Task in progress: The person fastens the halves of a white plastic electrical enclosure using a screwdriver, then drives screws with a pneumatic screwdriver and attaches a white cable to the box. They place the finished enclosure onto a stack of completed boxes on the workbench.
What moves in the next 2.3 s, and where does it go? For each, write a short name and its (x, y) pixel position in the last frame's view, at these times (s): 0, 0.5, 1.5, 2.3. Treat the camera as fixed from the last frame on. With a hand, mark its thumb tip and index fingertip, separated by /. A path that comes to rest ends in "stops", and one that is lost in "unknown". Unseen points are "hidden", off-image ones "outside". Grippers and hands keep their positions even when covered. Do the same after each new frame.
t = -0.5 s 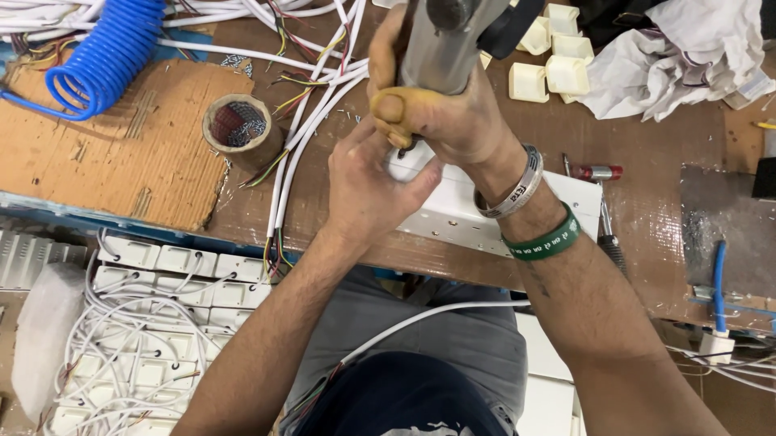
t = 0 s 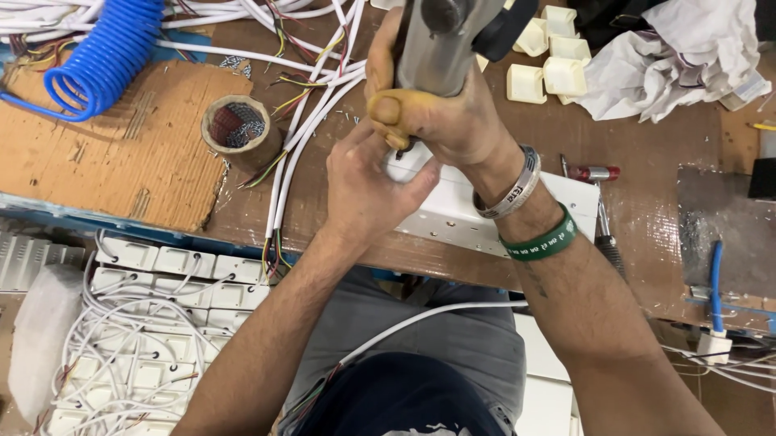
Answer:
grey pneumatic screwdriver: (434, 58) (436, 61) (433, 61) (775, 125)
left hand: (429, 164)/(414, 143) (430, 165)/(415, 140) (430, 163)/(413, 143) (394, 169)/(417, 148)
right hand: (376, 119)/(384, 77) (379, 121)/(388, 80) (372, 112)/(367, 58) outside/(763, 65)

